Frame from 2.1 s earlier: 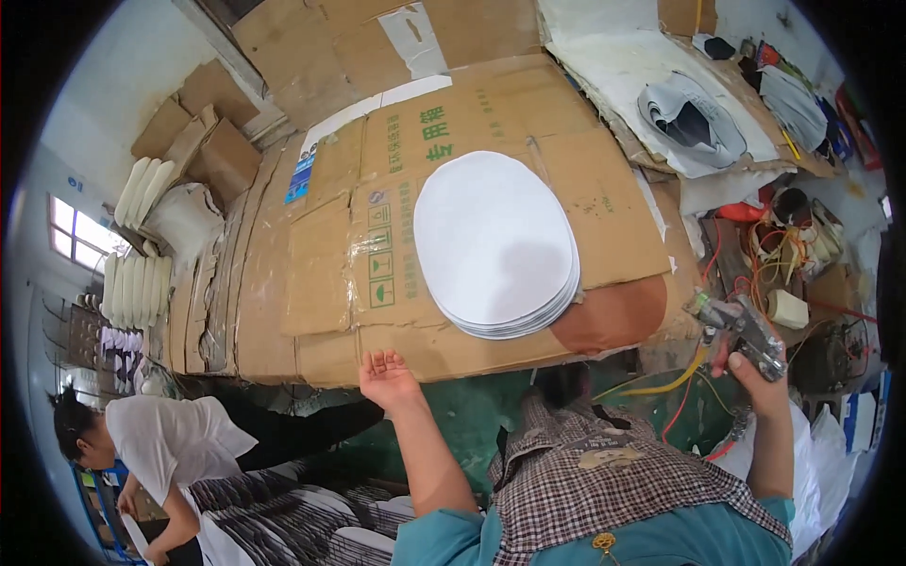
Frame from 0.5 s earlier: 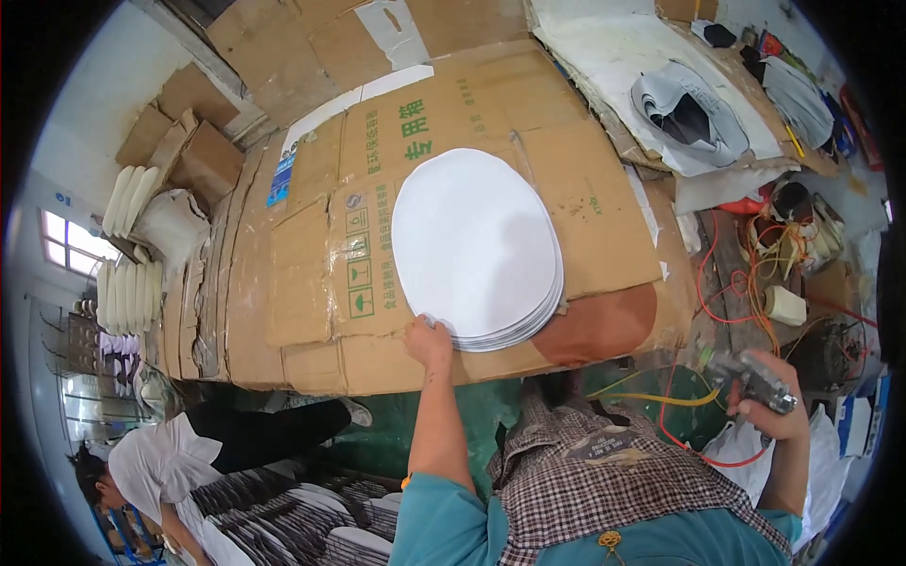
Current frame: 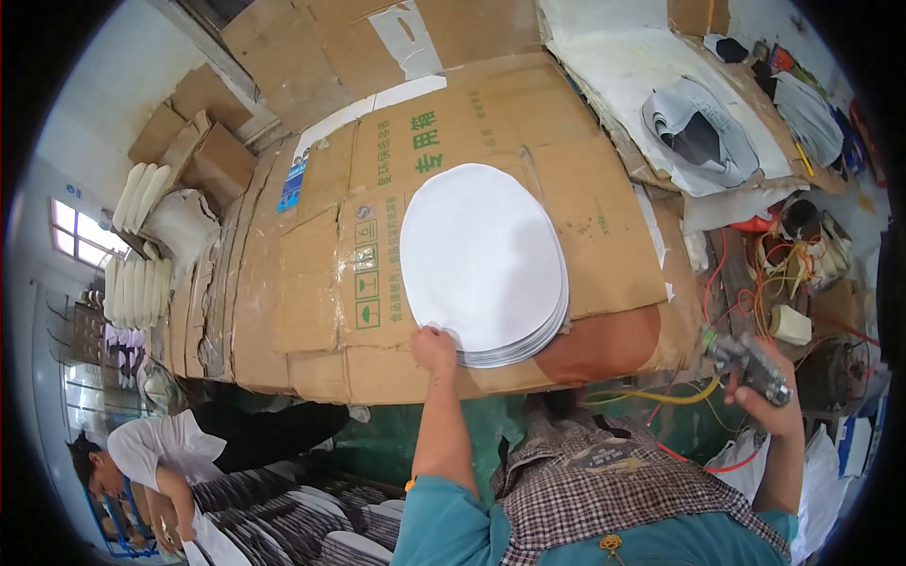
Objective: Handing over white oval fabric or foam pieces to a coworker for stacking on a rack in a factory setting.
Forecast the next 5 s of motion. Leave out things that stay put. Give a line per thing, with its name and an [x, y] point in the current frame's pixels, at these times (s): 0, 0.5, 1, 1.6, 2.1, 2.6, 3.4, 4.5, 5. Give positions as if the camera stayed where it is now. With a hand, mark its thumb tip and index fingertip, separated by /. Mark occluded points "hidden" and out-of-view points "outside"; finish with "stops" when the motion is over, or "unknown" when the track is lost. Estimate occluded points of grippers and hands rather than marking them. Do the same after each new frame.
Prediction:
metal spray gun with hoses: [750, 366] [744, 371] [740, 366] [720, 420] [738, 420] [725, 434] [758, 400] [729, 338] [590, 284]
white oval fabric piece: [480, 256] [482, 254] [455, 283] [308, 402] [213, 443] hidden hidden hidden hidden
white oval fabric piece: hidden hidden [483, 265] [483, 265] [483, 265] [483, 265] [488, 258] [470, 237] [339, 499]
left hand: [439, 333]/[437, 335] [452, 327]/[441, 327] [357, 288]/[352, 269] [251, 420]/[251, 395] [280, 432]/[291, 421] [343, 371]/[348, 365] [441, 335]/[432, 334] [473, 257]/[454, 243] [303, 350]/[284, 334]
right hand: [739, 396]/[741, 338] [731, 397]/[729, 343] [735, 399]/[730, 341] [711, 454]/[707, 396] [722, 451]/[732, 388] [717, 462]/[724, 406] [745, 427]/[751, 371] [728, 365]/[726, 335] [597, 292]/[593, 290]

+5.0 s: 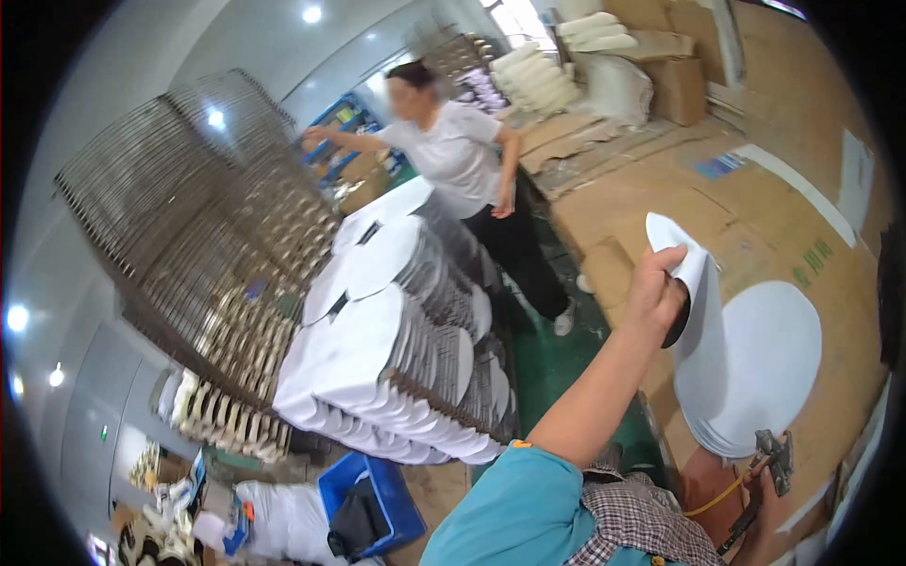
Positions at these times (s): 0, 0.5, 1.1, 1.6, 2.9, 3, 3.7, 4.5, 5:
metal spray gun with hoses: [773, 458] [730, 415] [733, 444] [749, 458] hidden hidden hidden [740, 435] [737, 461]
white oval fabric piece: [697, 304] [559, 370] [563, 354] [557, 330] [293, 336] [293, 336] [293, 336] [293, 336] hidden
left hand: [681, 249]/[677, 228] [544, 281]/[533, 272] [528, 299]/[521, 288] [521, 287]/[516, 263] [792, 500]/[818, 494] [794, 506]/[818, 498] [766, 554]/[783, 546] [497, 562]/[78, 402] [435, 332]/[166, 222]
right hand: [768, 468]/[768, 464] [725, 426]/[724, 426] [720, 461]/[728, 448] [740, 472]/[748, 455] [727, 476]/[739, 466] [730, 478]/[743, 466] [734, 476]/[743, 462] [727, 451]/[735, 428] [722, 472]/[737, 453]

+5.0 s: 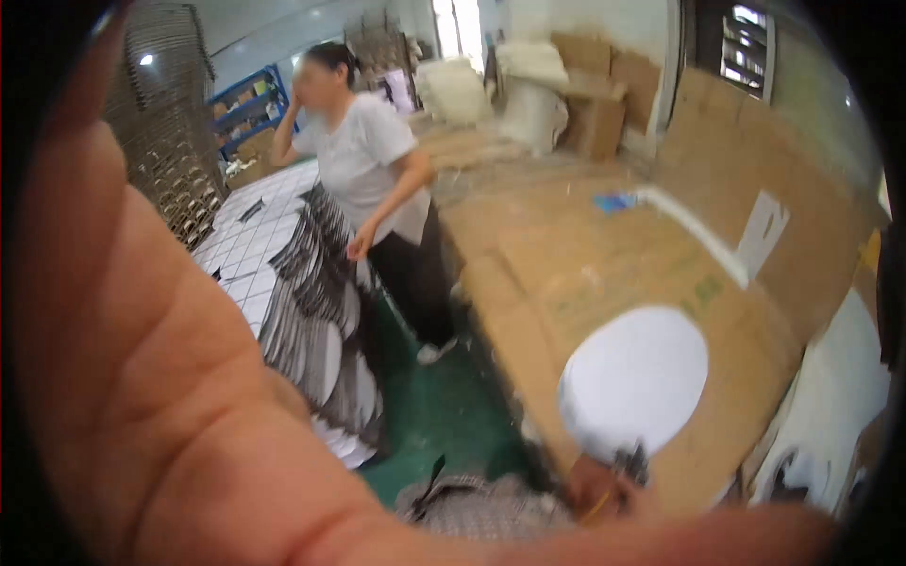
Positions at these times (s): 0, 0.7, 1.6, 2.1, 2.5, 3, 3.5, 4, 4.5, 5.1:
metal spray gun with hoses: [631, 464] [605, 476] outside outside outside outside [640, 556] outside [665, 550] [686, 562]
left hand: [464, 199]/outside [420, 340]/[423, 333] [460, 428]/[463, 427] [460, 425]/[463, 425] [456, 420]/[457, 420] [453, 419]/[456, 416] [461, 408]/[464, 407] [497, 367]/[500, 362] [552, 369]/[554, 366] [574, 373]/[572, 371]
right hand: [617, 474]/[630, 457] [591, 484]/[606, 466] outside/[666, 563] outside/[643, 565] outside outside/[611, 552] [619, 551]/[651, 545] outside/[654, 564] [639, 554]/[675, 532] outside/[694, 544]

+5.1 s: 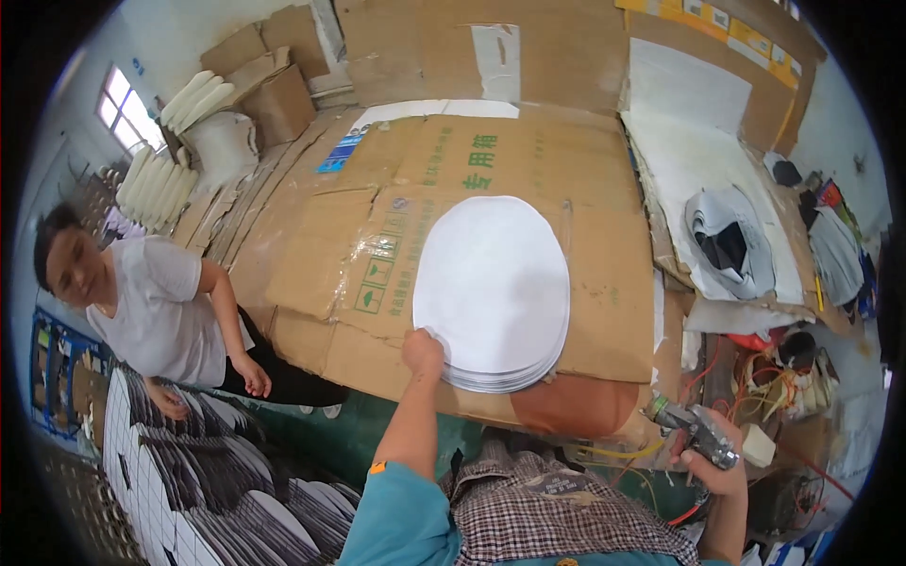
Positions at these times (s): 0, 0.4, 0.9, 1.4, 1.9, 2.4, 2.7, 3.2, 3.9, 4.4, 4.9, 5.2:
metal spray gun with hoses: [698, 432] [669, 373] [631, 359] [589, 380] [545, 416] [518, 440] [555, 460] [653, 497] [681, 513] [694, 482] [687, 507] [706, 450]
white oval fabric piece: [491, 284] [490, 288] [432, 253] [280, 365] [269, 396] [207, 380] [142, 423] [142, 423] hidden hidden hidden hidden
left hand: [430, 340]/[427, 340] [446, 334]/[439, 331] [374, 238]/[361, 214] [251, 356]/[245, 320] [231, 399]/[218, 373] [205, 439]/[198, 426] [292, 442]/[294, 443] [392, 399]/[391, 391] [390, 410]/[392, 403] [386, 404]/[386, 396] [407, 357]/[407, 350] [429, 342]/[421, 330]
right hand: [683, 457]/[689, 409] [661, 398]/[660, 371] [628, 378]/[624, 357] [588, 400]/[584, 394] [542, 435]/[545, 411] [510, 464]/[507, 434] [543, 483]/[551, 440] [631, 517]/[649, 466] [659, 535]/[685, 486] [670, 505]/[692, 462] [668, 527]/[685, 479] [685, 469]/[702, 423]

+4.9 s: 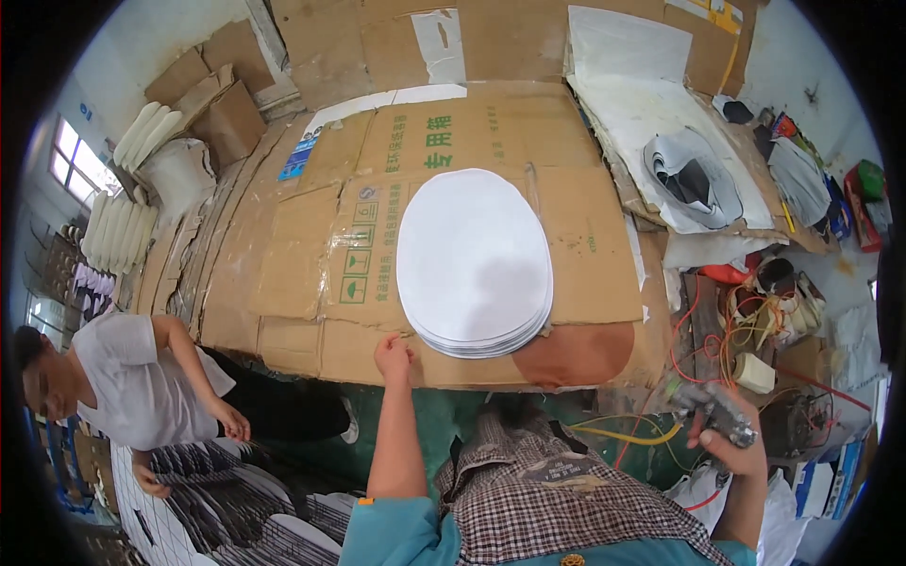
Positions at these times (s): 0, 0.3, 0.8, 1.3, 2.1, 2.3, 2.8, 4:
metal spray gun with hoses: [715, 413] [717, 354] [716, 332] [710, 350] [684, 353] [686, 372] [685, 422] [687, 394]
white oval fabric piece: [474, 256] [474, 256] [471, 255] [472, 255] [466, 233] [387, 240] [271, 340] outside
left hand: [402, 340]/[399, 333] [420, 321]/[409, 311] [416, 319]/[413, 321] [415, 318]/[413, 321] [388, 235]/[388, 226] [289, 259]/[297, 235] [215, 359]/[212, 337] [340, 354]/[340, 348]
right hand: [703, 436]/[704, 388] [703, 375]/[707, 332] [706, 360]/[702, 321] [697, 379]/[694, 335] [679, 371]/[673, 337] [679, 393]/[677, 351] [673, 449]/[671, 405] [670, 418]/[678, 367]

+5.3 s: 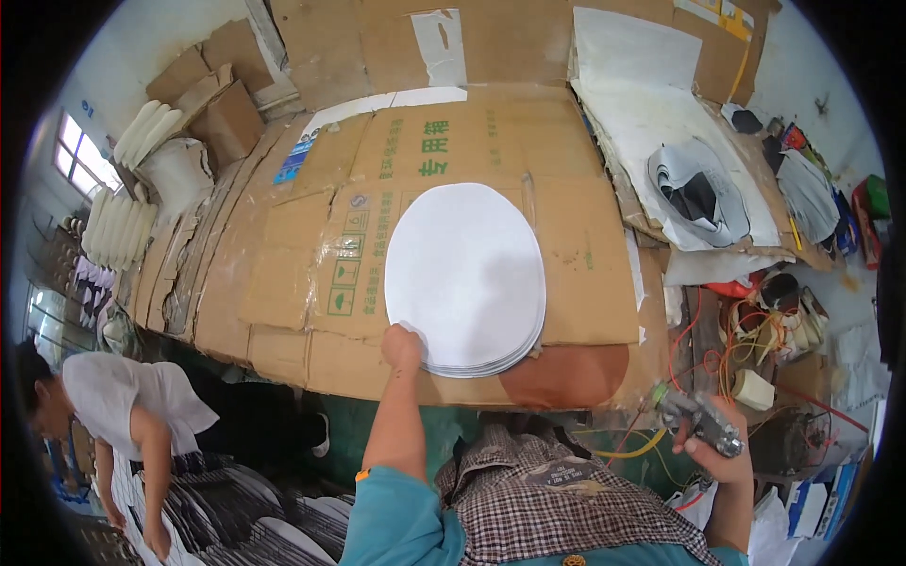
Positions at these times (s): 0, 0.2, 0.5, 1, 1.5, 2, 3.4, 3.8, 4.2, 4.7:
metal spray gun with hoses: [701, 419] [724, 388] [706, 377] [655, 350] [591, 358] [548, 398] [676, 502] [671, 517] [694, 443] [701, 449]
white oval fabric piece: [464, 275] [467, 272] [465, 274] [407, 287] [260, 430] [168, 343] [140, 515] hidden hidden hidden
left hand: [406, 334]/[404, 334] [410, 331]/[406, 332] [414, 328]/[413, 327] [383, 241]/[371, 222] [222, 354]/[212, 330] [205, 433]/[197, 422] [337, 399]/[338, 399] [350, 390]/[348, 391] [383, 368]/[380, 360] [403, 337]/[395, 330]
right hand: [687, 448]/[692, 398] [715, 409]/[717, 365] [694, 404]/[695, 359] [651, 373]/[649, 348] [592, 377]/[584, 348] [550, 420]/[540, 389] [650, 524]/[669, 474] [651, 535]/[672, 485] [671, 469]/[689, 423] [691, 477]/[696, 431]

